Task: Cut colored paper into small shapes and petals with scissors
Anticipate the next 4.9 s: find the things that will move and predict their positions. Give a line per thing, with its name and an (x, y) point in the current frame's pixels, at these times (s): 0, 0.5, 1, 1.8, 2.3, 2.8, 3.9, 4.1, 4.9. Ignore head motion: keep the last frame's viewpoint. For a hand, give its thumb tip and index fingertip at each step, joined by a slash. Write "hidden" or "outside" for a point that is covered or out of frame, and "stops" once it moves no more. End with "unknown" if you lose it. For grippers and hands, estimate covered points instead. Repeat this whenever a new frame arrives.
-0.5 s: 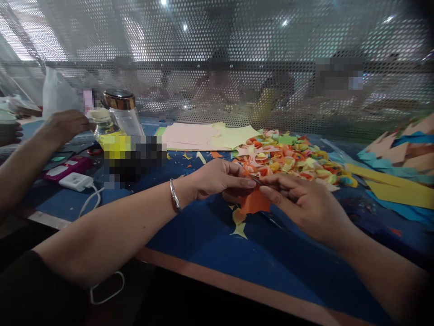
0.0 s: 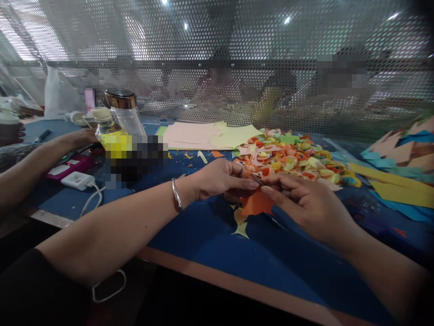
orange paper sheet: (257, 202) (257, 204) (256, 205) (254, 206) (251, 208) (249, 207) (239, 201) (236, 195) (241, 180)
dark-handled scissors: (262, 183) (262, 184) (262, 184) (260, 185) (261, 185) (261, 185) (261, 180) (260, 181) (268, 192)
left hand: (276, 195)/(252, 191) (272, 197)/(251, 191) (272, 197)/(251, 192) (268, 196)/(250, 192) (268, 197)/(250, 191) (263, 193)/(249, 192) (255, 190)/(241, 187) (250, 183)/(239, 183) (249, 168)/(240, 169)
right hand: (261, 189)/(256, 188) (260, 189)/(255, 189) (260, 190)/(252, 188) (260, 190)/(252, 190) (260, 191)/(252, 190) (258, 191)/(251, 191) (260, 189)/(253, 188) (259, 189)/(254, 188) (261, 195)/(270, 197)

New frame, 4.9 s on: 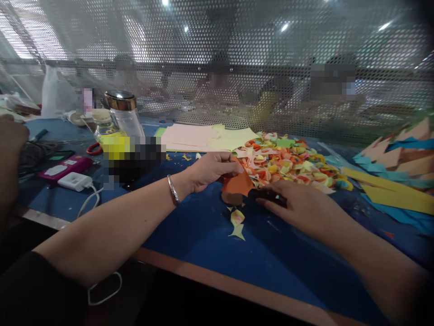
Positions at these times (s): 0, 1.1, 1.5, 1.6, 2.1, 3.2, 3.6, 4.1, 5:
orange paper sheet: (238, 183) (238, 208) (215, 186) (205, 182) (197, 179) stops
dark-handled scissors: (264, 195) (277, 215) stops
small orange paper cutout: hidden hidden (267, 201) (267, 201) (263, 187) (253, 181) (255, 181) stops
left hand: (247, 171)/(237, 172) (255, 198)/(241, 197) (222, 178)/(218, 178) (211, 174)/(211, 172) (264, 183)/(257, 183) (251, 172)/(246, 177) (257, 182)/(251, 178) (253, 189)/(255, 185) (257, 189)/(254, 186)
right hand: (258, 197)/(266, 200) (265, 189)/(268, 199) (263, 188)/(266, 197) (262, 186)/(265, 197) (260, 185)/(260, 196) (257, 192)/(251, 193) (256, 187)/(257, 190) (256, 186)/(258, 189) (260, 182)/(259, 185)

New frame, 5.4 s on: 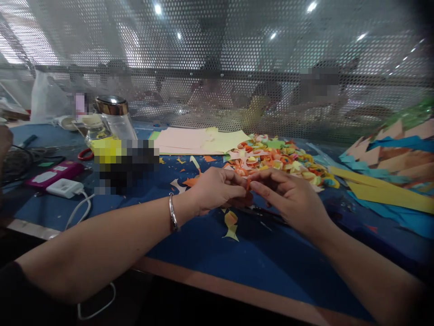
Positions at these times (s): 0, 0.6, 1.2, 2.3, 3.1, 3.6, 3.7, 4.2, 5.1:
small orange paper cutout: (248, 186) (249, 187) (252, 187) (239, 178) (231, 166) (232, 168) (232, 167) (230, 166) (233, 186)
thin blue stick: hidden hidden hidden hidden hidden (269, 210) (270, 211) (261, 188) (267, 194)
left hand: (250, 195)/(248, 192) (253, 200)/(249, 203) (259, 200)/(246, 201) (247, 189)/(241, 178) (234, 169)/(229, 165) (235, 171)/(230, 166) (234, 170)/(230, 166) (230, 168)/(228, 165) (240, 184)/(233, 183)
right hand: (250, 183)/(250, 185) (249, 185)/(252, 190) (256, 180)/(256, 187) (250, 182)/(253, 189) (256, 200)/(260, 203) (258, 213)/(260, 216) (259, 214)/(262, 217) (263, 197)/(270, 201) (260, 204)/(263, 205)

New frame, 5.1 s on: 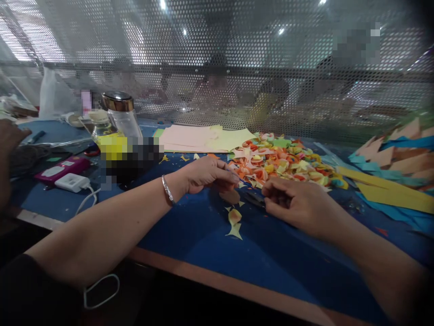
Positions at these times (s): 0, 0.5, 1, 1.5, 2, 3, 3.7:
small orange paper cutout: (237, 184) (232, 187) (234, 186) (239, 182) (237, 186) (239, 182) (242, 176)
thin blue stick: (271, 193) (269, 198) (268, 197) (265, 200) (270, 196) stops
left hand: (244, 182)/(238, 181) (245, 185)/(234, 186) (243, 187)/(238, 182) (239, 190)/(240, 181) (242, 184)/(240, 180) (237, 190)/(237, 179) (239, 190)/(240, 177)
right hand: (264, 202)/(267, 203) (263, 206)/(264, 210) (259, 203)/(262, 209) (259, 194)/(263, 208) (260, 196)/(263, 208) (255, 197)/(260, 208) (256, 195)/(261, 207)

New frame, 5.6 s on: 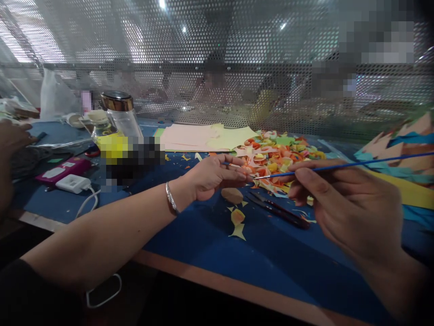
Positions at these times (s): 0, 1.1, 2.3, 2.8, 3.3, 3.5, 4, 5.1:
thin blue stick: (339, 167) (338, 167) (338, 171) (340, 173) (339, 174) (339, 174) (337, 180) (326, 191)
right hand: (294, 172)/(289, 175) (288, 174)/(286, 176) (289, 175)/(285, 176) (292, 174)/(287, 179) (289, 176)/(285, 179) (289, 176)/(283, 180) (288, 179)/(279, 179) (281, 186)/(271, 180)

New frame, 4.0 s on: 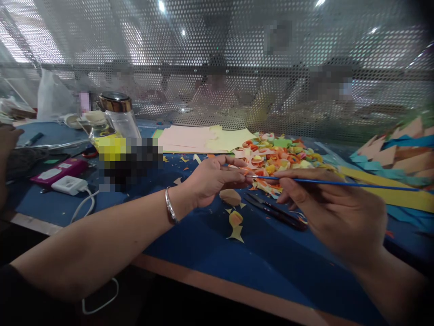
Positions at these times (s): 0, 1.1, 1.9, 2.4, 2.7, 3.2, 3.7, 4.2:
small orange paper cutout: (238, 169) (237, 171) (243, 174) (246, 182) (247, 183) (246, 182) (247, 182) (254, 186)
thin blue stick: (334, 183) (323, 194) hidden hidden hidden hidden hidden hidden
left hand: (249, 176)/(243, 166) (245, 178)/(243, 171) (247, 181)/(243, 174) (250, 190)/(251, 180) (252, 189)/(249, 181) (253, 188)/(246, 180) (252, 188)/(247, 178) (243, 200)/(240, 184)
right hand: (286, 182)/(277, 181) (278, 189)/(269, 183) (259, 188)/(260, 186) (259, 190)/(252, 189) (260, 190)/(254, 190) stops

